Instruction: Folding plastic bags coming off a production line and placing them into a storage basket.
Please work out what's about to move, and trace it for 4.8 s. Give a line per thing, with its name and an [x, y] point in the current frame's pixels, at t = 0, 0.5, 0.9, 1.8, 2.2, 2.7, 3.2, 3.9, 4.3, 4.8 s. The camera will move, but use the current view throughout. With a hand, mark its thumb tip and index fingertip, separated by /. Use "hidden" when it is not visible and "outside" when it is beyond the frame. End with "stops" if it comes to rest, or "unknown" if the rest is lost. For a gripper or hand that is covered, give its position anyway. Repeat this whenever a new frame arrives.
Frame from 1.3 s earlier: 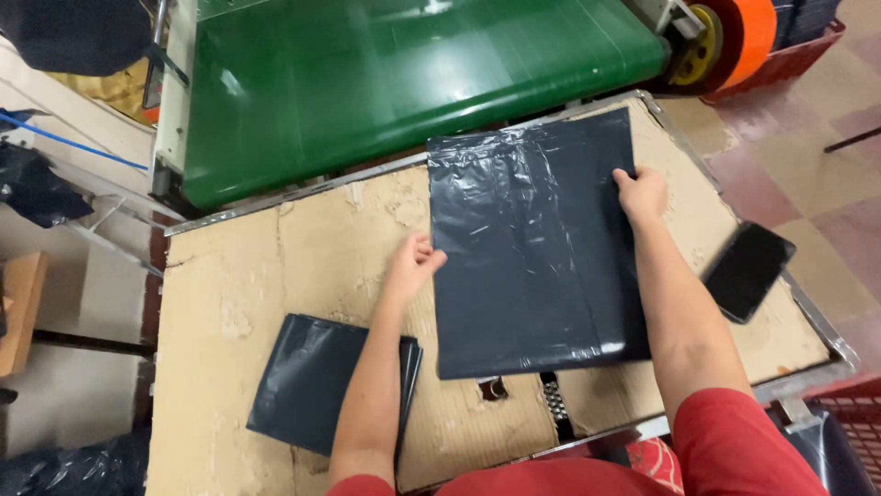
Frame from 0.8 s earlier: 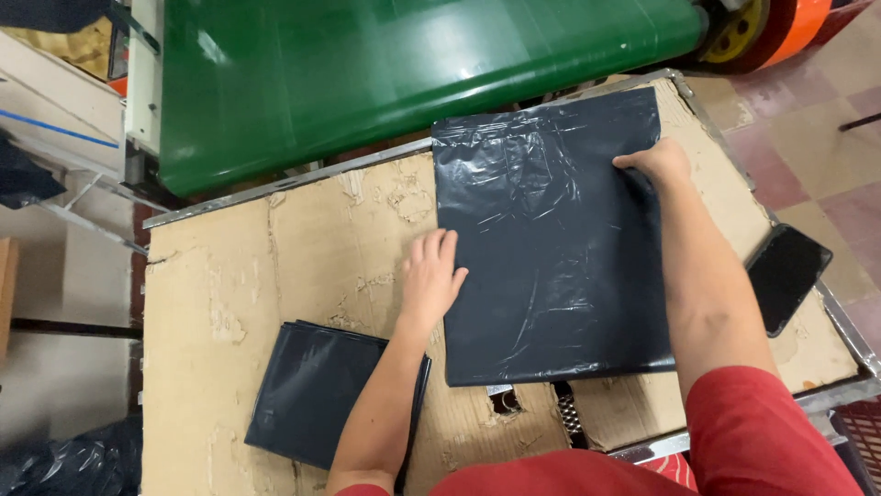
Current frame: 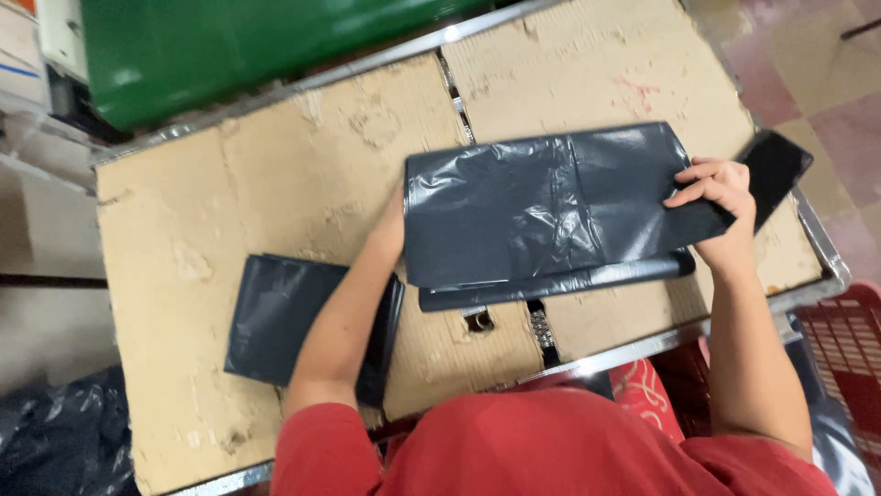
black plastic bag: [551, 214] [548, 209] [549, 208] [545, 208] [589, 250] [624, 233] [582, 260] [334, 303] [341, 313] [463, 318]
stack of folded black plastic bags: [306, 328] [306, 328] [306, 328] [306, 328] [306, 328] [306, 328] [306, 328] [327, 327] [339, 326] [498, 358]
left hand: [454, 198]/[467, 183] [392, 191]/[396, 162] [514, 225]/[494, 180] [477, 293]/[472, 287] [571, 261]/[556, 270] [570, 206]/[546, 204] [508, 280]/[471, 268] [254, 284]/[245, 286] [303, 272]/[287, 258] [507, 356]/[466, 292]
right hand: [670, 193]/[666, 205] [711, 234]/[660, 220] [546, 187]/[555, 145] [512, 310]/[509, 268] [594, 335]/[589, 330] [680, 282]/[660, 281] [600, 281]/[609, 248] [380, 316]/[383, 296] [375, 310]/[386, 239] [539, 366]/[545, 317]

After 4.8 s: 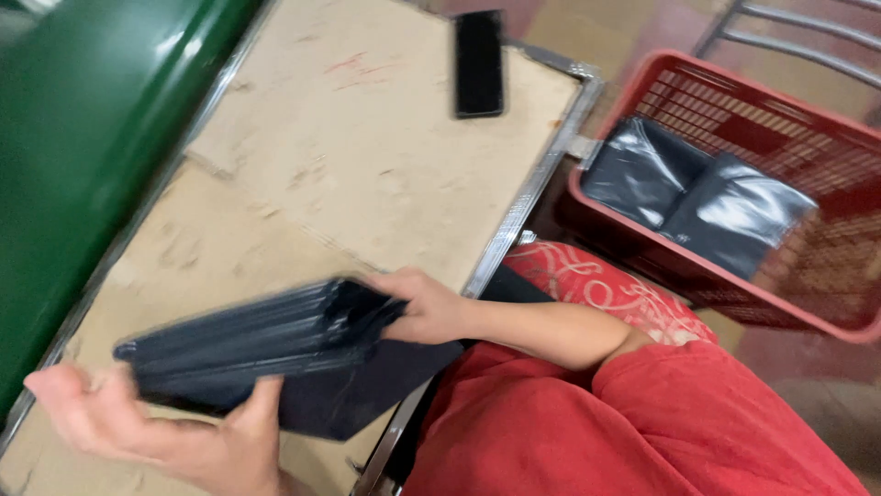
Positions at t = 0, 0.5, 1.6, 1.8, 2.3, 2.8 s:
black plastic bag: [268, 351] [724, 152] [639, 161] [637, 164] [623, 173] [618, 149]
stack of folded black plastic bags: [275, 365] [723, 158] hidden hidden hidden hidden
left hand: [284, 358]/[186, 342] [545, 248]/[547, 250] [658, 230]/[643, 201] [650, 217]/[619, 202] [668, 229]/[638, 215] [369, 290]/[377, 267]
right hand: [373, 334]/[351, 295] [747, 173]/[771, 159] [635, 173]/[642, 125] [621, 186]/[622, 132] [617, 191]/[617, 134] [620, 111]/[632, 85]

